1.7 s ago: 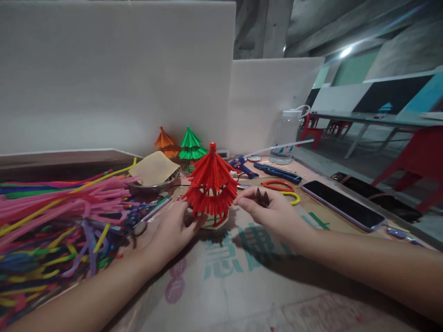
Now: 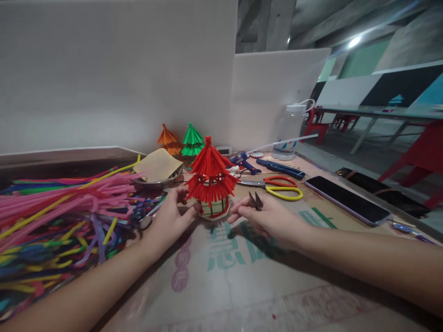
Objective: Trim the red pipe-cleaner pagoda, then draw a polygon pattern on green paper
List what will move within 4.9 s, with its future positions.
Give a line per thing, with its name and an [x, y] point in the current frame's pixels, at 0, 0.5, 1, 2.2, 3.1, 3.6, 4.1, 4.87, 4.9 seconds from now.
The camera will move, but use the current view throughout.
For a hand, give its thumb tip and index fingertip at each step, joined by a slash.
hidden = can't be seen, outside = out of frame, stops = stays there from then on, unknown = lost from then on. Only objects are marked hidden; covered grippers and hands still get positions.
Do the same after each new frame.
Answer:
small black thread snips: [255, 203] [247, 220] [247, 221] [251, 216] hidden hidden [250, 205] [248, 211] [247, 211]
left hand: [195, 202]/[189, 192] [227, 238]/[231, 225] [222, 231]/[220, 238] [224, 237]/[232, 222] [219, 228]/[225, 234] [220, 227]/[217, 237] [217, 223]/[215, 238] [234, 241]/[219, 258] [239, 246]/[222, 264]
right hand: [231, 210]/[232, 213] [222, 230]/[218, 222] [224, 233]/[224, 230] [235, 214]/[222, 230] [237, 256]/[210, 228] [232, 240]/[212, 230] [232, 206]/[231, 209] [234, 213]/[229, 219] [234, 214]/[229, 220]

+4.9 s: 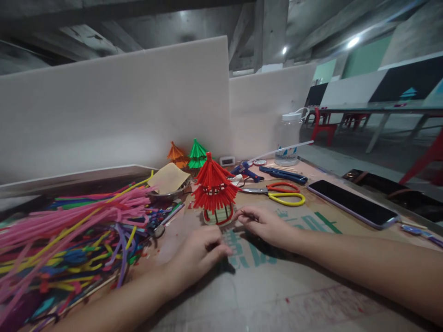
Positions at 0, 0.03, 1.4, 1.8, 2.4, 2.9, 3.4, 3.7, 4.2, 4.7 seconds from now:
small black thread snips: [251, 217] [250, 217] [239, 185] [244, 225] [257, 199] [252, 193] [249, 206] [247, 231] [248, 219] [248, 212]
left hand: [237, 245]/[225, 261] [241, 249]/[228, 267] [214, 218]/[209, 201] [209, 213]/[206, 204] [213, 217]/[211, 205] [213, 222]/[216, 211] [212, 222]/[216, 213] [212, 220]/[212, 217] [209, 217]/[208, 204] [209, 213]/[206, 206]
right hand: [237, 220]/[234, 226] [237, 220]/[234, 226] [218, 191]/[222, 193] [231, 232]/[236, 235] [234, 202]/[233, 198] [227, 197]/[232, 197] [226, 210]/[236, 213] [228, 239]/[233, 241] [229, 226]/[240, 230] [229, 212]/[237, 222]

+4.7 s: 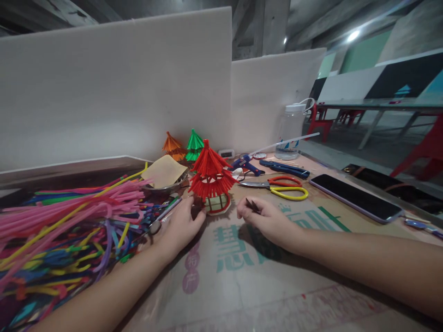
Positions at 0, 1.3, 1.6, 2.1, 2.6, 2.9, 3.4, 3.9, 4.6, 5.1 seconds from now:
red pipe-cleaner pagoda: [211, 179] [208, 182] [208, 183] [210, 183] [215, 186] [217, 186] [220, 193] [219, 191] [216, 186] [223, 195]
small black thread snips: [253, 207] [256, 200] [252, 207] [250, 209] [258, 198] [258, 199] [260, 199] [259, 202] [261, 202] [270, 199]
left hand: [208, 208]/[205, 200] [208, 208]/[204, 197] [209, 207]/[205, 196] [208, 209]/[206, 197] [206, 210]/[204, 203] [205, 212]/[203, 205] [202, 217]/[206, 203] [204, 214]/[204, 206] [211, 213]/[209, 203] [213, 220]/[218, 210]
right hand: [232, 208]/[240, 217] [233, 207]/[237, 211] [233, 218]/[234, 214] [233, 218]/[234, 216] [237, 199]/[240, 212] [238, 202]/[238, 214] [242, 201]/[249, 212] [234, 207]/[243, 215] [231, 209]/[242, 215] [249, 193]/[256, 214]

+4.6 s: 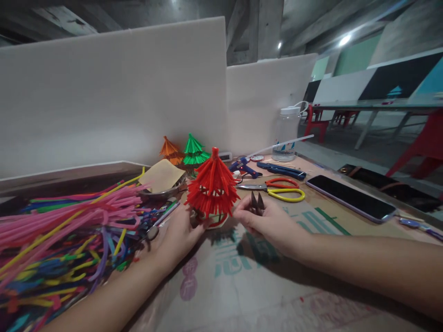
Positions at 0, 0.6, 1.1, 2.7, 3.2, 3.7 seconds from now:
red pipe-cleaner pagoda: [213, 189] [220, 198] [215, 194] [209, 192] stops
left hand: [209, 217]/[206, 206] [211, 224]/[215, 213] [209, 220]/[213, 213] [206, 214]/[205, 201] stops
right hand: [228, 213]/[239, 218] [244, 197]/[252, 217] [233, 211]/[240, 219] [233, 210]/[235, 208] [235, 212]/[238, 210] [235, 203]/[237, 203]

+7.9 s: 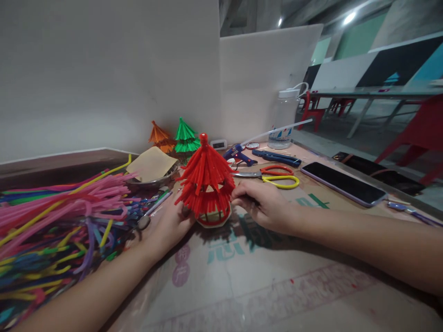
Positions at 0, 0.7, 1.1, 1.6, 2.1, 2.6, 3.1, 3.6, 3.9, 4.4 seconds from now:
red pipe-cleaner pagoda: [208, 183] [207, 185] [203, 179] [203, 179] [204, 180] [204, 178] [210, 174] [205, 171] [209, 172] [205, 173]
small black thread snips: hidden [253, 199] [245, 213] [245, 196] [244, 197] [237, 214] [230, 228] hidden hidden hidden
left hand: [200, 207]/[201, 204] [197, 207]/[199, 193] [197, 205]/[198, 189] [201, 205]/[201, 192] [202, 207]/[201, 197] [202, 203]/[199, 202] [202, 207]/[201, 205] [200, 201]/[196, 201] [202, 206]/[199, 202] [198, 204]/[198, 208]
right hand: [235, 196]/[234, 202] [234, 199]/[234, 201] [237, 220]/[237, 223] [223, 198]/[228, 205] [220, 205]/[230, 208] [229, 221]/[227, 224] [228, 217]/[224, 220] [228, 231]/[232, 238] [226, 224]/[230, 225] [223, 224]/[221, 219]

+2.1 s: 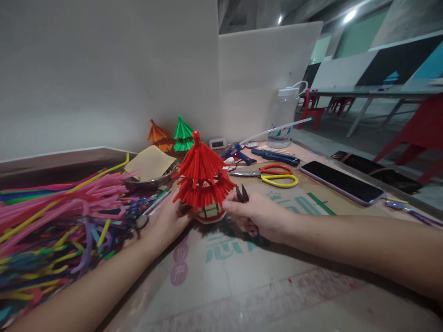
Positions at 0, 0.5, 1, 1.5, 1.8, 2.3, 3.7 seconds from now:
red pipe-cleaner pagoda: [203, 179] [202, 177] [209, 173] [204, 169] [208, 171] [204, 172] [201, 171]
small black thread snips: [242, 196] [235, 213] [229, 227] hidden hidden hidden [233, 239]
left hand: [200, 206]/[200, 196] [200, 202]/[198, 201] [200, 206]/[199, 204] [199, 200]/[195, 200] [200, 205]/[197, 201] [196, 203]/[196, 207] [212, 208]/[204, 203]
right hand: [218, 204]/[228, 207] [227, 220]/[225, 223] [227, 216]/[222, 218] [226, 230]/[230, 237] [224, 223]/[228, 224] [222, 222]/[220, 218] [222, 221]/[214, 222]

